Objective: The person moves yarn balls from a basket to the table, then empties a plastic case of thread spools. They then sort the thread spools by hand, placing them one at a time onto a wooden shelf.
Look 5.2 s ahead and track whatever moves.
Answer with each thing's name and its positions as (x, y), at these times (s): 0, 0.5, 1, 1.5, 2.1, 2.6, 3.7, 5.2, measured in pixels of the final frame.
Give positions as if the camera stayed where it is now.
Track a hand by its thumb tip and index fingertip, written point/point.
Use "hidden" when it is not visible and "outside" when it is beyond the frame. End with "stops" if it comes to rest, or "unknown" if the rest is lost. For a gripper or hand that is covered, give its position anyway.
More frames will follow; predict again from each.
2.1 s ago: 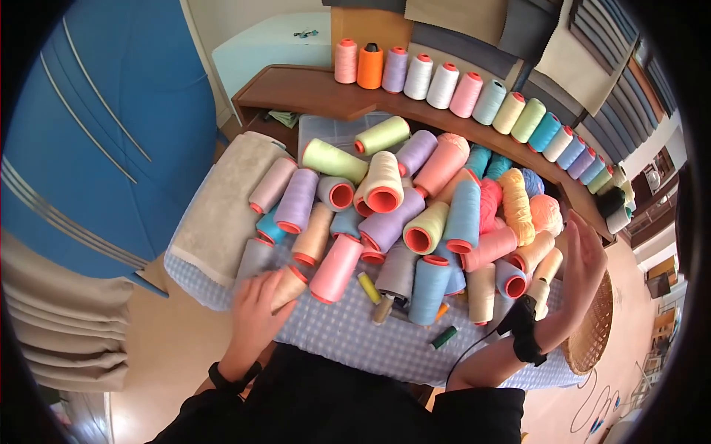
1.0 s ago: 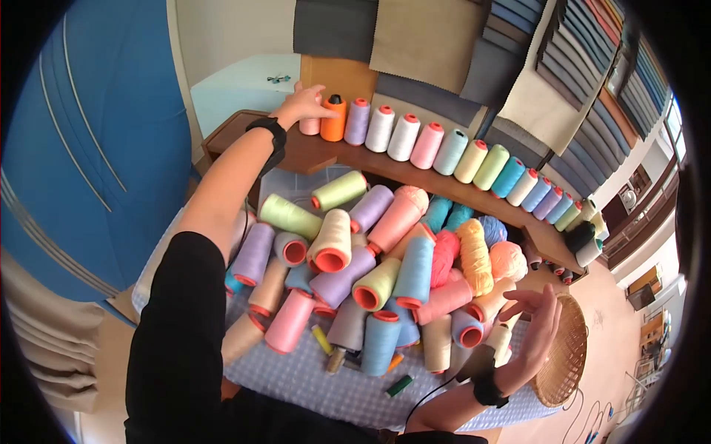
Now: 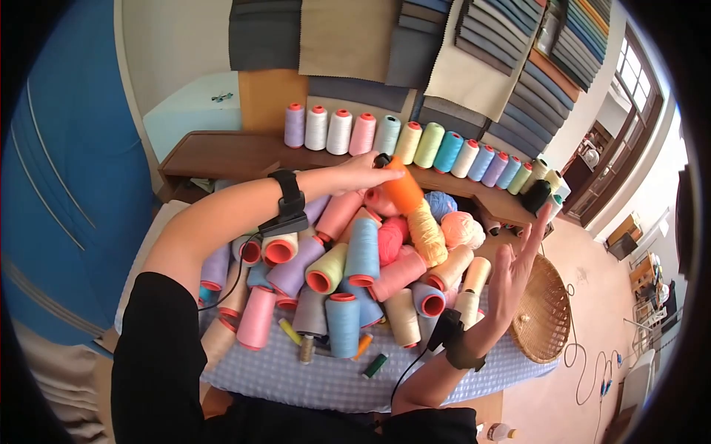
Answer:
orange thread cone: (401, 185) (402, 223) (391, 217) stops
lavender thread cone: (294, 125) (294, 125) (296, 131) (309, 173) (322, 209) stops
white thread cone: (317, 129) (317, 129) (318, 130) (337, 167) (352, 222) stops
white thread cone: (339, 132) (339, 132) (339, 132) (339, 132) (339, 139) (331, 144) (277, 358) (276, 354)
pink thread cone: (362, 134) (362, 134) (362, 134) (362, 134) (363, 136) (358, 135) (397, 370) (383, 350)
left hand: (403, 174)/(389, 168) (395, 237)/(409, 207) (330, 124)/(317, 109) (346, 147)/(329, 150) (371, 132)/(353, 107) (363, 127)/(346, 122) (288, 360)/(285, 332) (250, 369)/(248, 347)
right hand: (497, 246)/(549, 203) (475, 240)/(522, 203) (463, 240)/(498, 209) (462, 239)/(489, 212) (461, 243)/(485, 219) (454, 241)/(477, 216) (384, 368)/(412, 337) (397, 339)/(407, 302)

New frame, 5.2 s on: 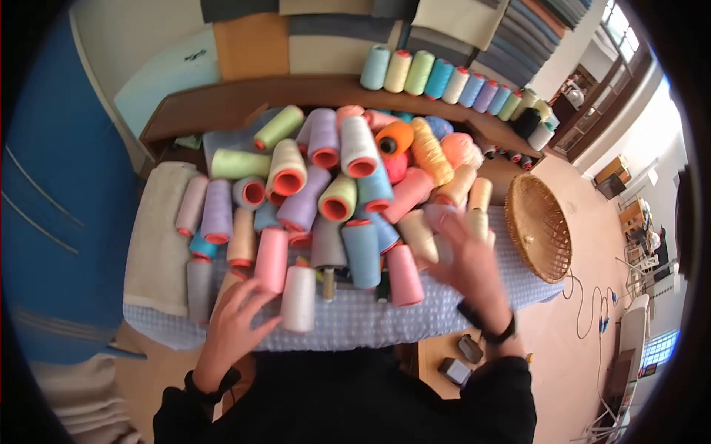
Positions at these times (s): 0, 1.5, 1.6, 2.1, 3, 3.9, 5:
pale aqua thread cone: (375, 68) (372, 54) (360, 47) (224, 277) (198, 250) stops
pale yellow thread cone: (397, 71) (388, 67) (379, 58) (267, 263) (246, 243) stops
light green thread cone: (419, 73) (419, 73) (419, 73) (419, 73) (418, 73) (458, 130) (454, 139)
teal thread cone: (438, 79) (438, 79) (438, 79) (438, 79) (434, 88) (410, 224) (410, 224)
left hand: (275, 319)/(269, 295) (142, 282)/(156, 276) (152, 283)/(157, 272) (237, 292)/(212, 246) (196, 281)/(182, 257) (199, 303)/(163, 270) (230, 304)/(214, 274)
right hand: (425, 255)/(431, 214) (367, 48)/(392, 52) (359, 40)/(380, 45) (227, 264)/(256, 241) (412, 67)/(436, 62) (469, 113)/(459, 124) (472, 101)/(484, 95)

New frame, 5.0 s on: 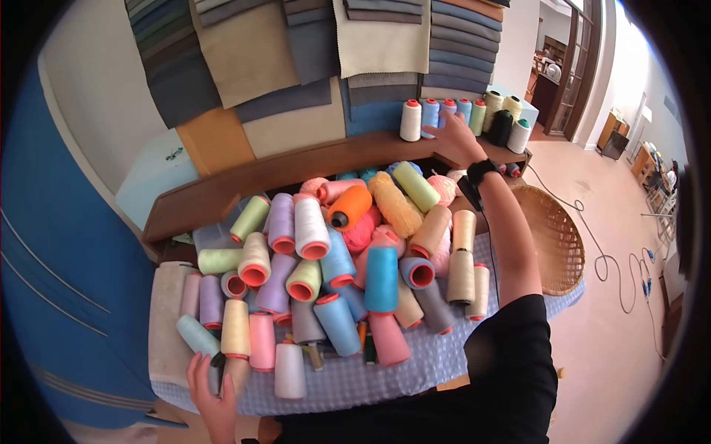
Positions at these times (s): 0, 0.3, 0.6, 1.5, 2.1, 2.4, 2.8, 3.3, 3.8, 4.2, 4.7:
ivory thread cone: (411, 121) (411, 121) (408, 122) (301, 310) (235, 298) (245, 314) stops
periwinkle blue thread cone: (430, 117) (428, 130) (423, 131) (384, 202) stops
lavender thread cone: (448, 111) (448, 111) (448, 111) (448, 111) (444, 122) (446, 122) (442, 127) (320, 291) (353, 256) (363, 260) (363, 260)
sky blue thread cone: (463, 111) (463, 111) (463, 111) (463, 111) (461, 122) (461, 127) (453, 131) (290, 274) (235, 315) (240, 306) (275, 304)
left hand: (224, 380)/(207, 358) (213, 370)/(184, 354) (213, 367)/(188, 346) (263, 393)/(228, 350) (239, 337)/(213, 308) (233, 336)/(220, 311) (228, 340)/(207, 310) (283, 370)/(241, 318) (262, 347)/(218, 308) (264, 336)/(233, 310) (292, 345)/(267, 306)
right hand: (426, 134)/(439, 122) (400, 115)/(416, 105) (405, 118)/(420, 112) (288, 302)/(303, 282) (434, 110)/(450, 100) (439, 112)/(453, 100) (440, 122)/(454, 112) (327, 290)/(317, 247) (338, 243)/(347, 223) (370, 228)/(379, 205) (469, 117)/(484, 106)

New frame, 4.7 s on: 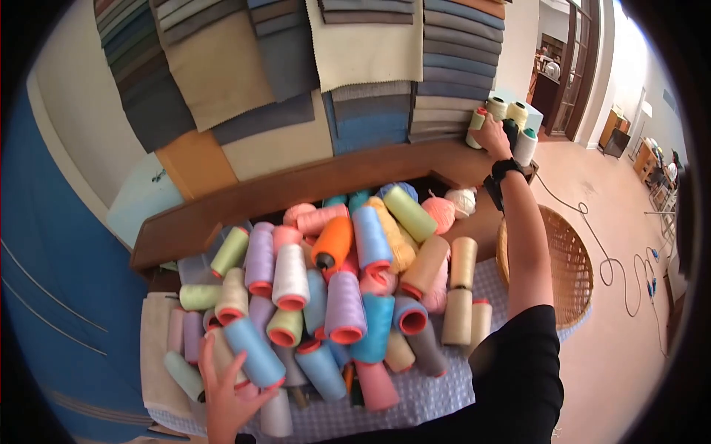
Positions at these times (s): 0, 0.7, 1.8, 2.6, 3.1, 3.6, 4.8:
pale aqua thread cone: (184, 376) (184, 376) (184, 376) (184, 376) (184, 376) (183, 377) (143, 218)
light green thread cone: (477, 128) (422, 173) (184, 432) (134, 228) (136, 219) (125, 224) (125, 224)
left hand: (273, 392)/(243, 357) (270, 403)/(236, 374) (200, 439)/(175, 404) (139, 221)/(125, 214) (142, 214)/(125, 210) (173, 359)/(165, 353) (143, 215)/(135, 202)
right hand: (470, 129)/(486, 116) (431, 166)/(443, 150) (322, 438)/(325, 434) (370, 384)/(375, 367) (369, 388)/(375, 368) (343, 404)/(342, 382) (339, 389)/(339, 369)

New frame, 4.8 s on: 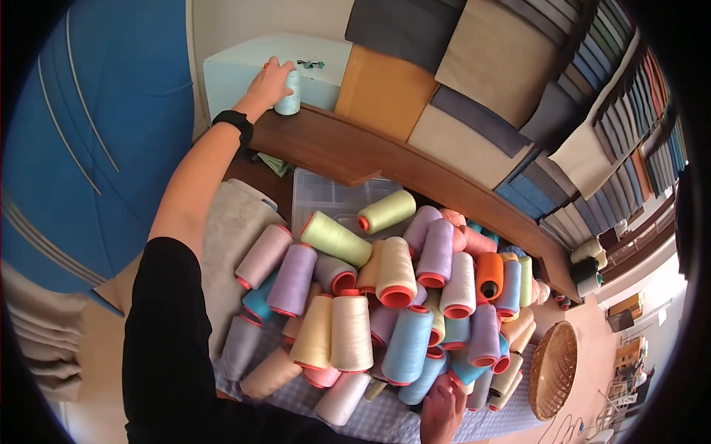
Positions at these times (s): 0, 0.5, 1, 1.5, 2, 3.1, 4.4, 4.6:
light green thread cone: (336, 239) (336, 239) (342, 241) (312, 105) (313, 95) stops
light green thread cone: (387, 211) (387, 211) (387, 211) (387, 211) (387, 211) (338, 111) (337, 102) (337, 102)
cream thread cone: (396, 272) (396, 272) (396, 272) (396, 272) (396, 272) (396, 272) (395, 211) (369, 131)
left hand: (288, 90)/(289, 70) (298, 93)/(296, 66) (318, 246)/(344, 224) (321, 120)/(306, 101) (315, 118)/(297, 112) (347, 104)/(343, 87) (411, 199)/(406, 172) (383, 130)/(381, 103)
right hand: (429, 397)/(442, 380) (429, 400)/(443, 385) (427, 414)/(445, 399) (433, 405)/(452, 388) (433, 400)/(450, 383) (450, 406)/(469, 391) (464, 302)/(479, 276) (450, 252)/(467, 226)

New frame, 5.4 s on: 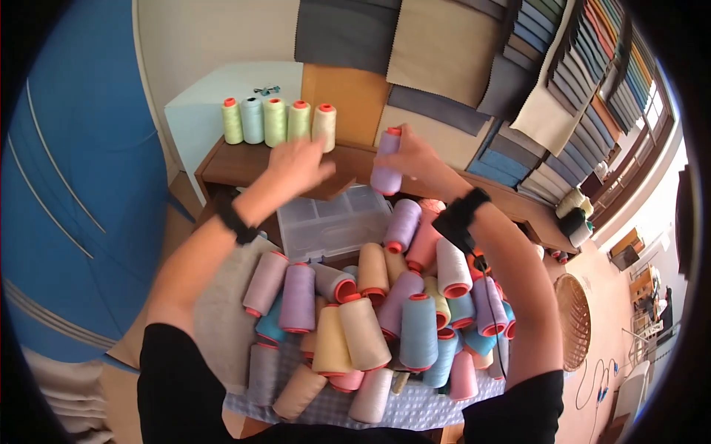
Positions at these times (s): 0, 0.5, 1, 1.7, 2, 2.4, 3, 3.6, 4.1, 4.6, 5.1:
lavender thread cone: (388, 161) (346, 133) stops
ivory thread cone: (363, 332) (363, 332) (363, 332) (363, 332) (363, 332) (363, 332) (363, 332) (363, 334) (365, 334) (394, 256) (430, 165)
dusty pink thread cone: (264, 283) (269, 284) (266, 282) (286, 220) (371, 147) (374, 137) stops
lavender thread cone: (298, 297) (298, 297) (298, 297) (298, 297) (299, 298) (299, 291) (327, 255) (405, 151) (398, 145) (409, 149) (409, 149)
left hand: (329, 170)/(318, 144) (276, 292)/(269, 249) (264, 275)/(263, 237) (296, 242)/(258, 181) (321, 304)/(292, 250) (308, 309)/(291, 247) (327, 270)/(313, 213) (366, 304)/(343, 292) (368, 317)/(351, 304) (383, 235)/(359, 232) (397, 238)/(387, 203)
right hand: (379, 161)/(400, 139) (337, 134)/(355, 113) (347, 153)/(361, 148) (302, 248)/(303, 210) (358, 159)/(375, 151) (364, 150)/(383, 141) (331, 240)/(324, 227) (403, 144)/(411, 129) (396, 142)/(400, 123) (376, 212)/(365, 217) (425, 174)/(434, 164)

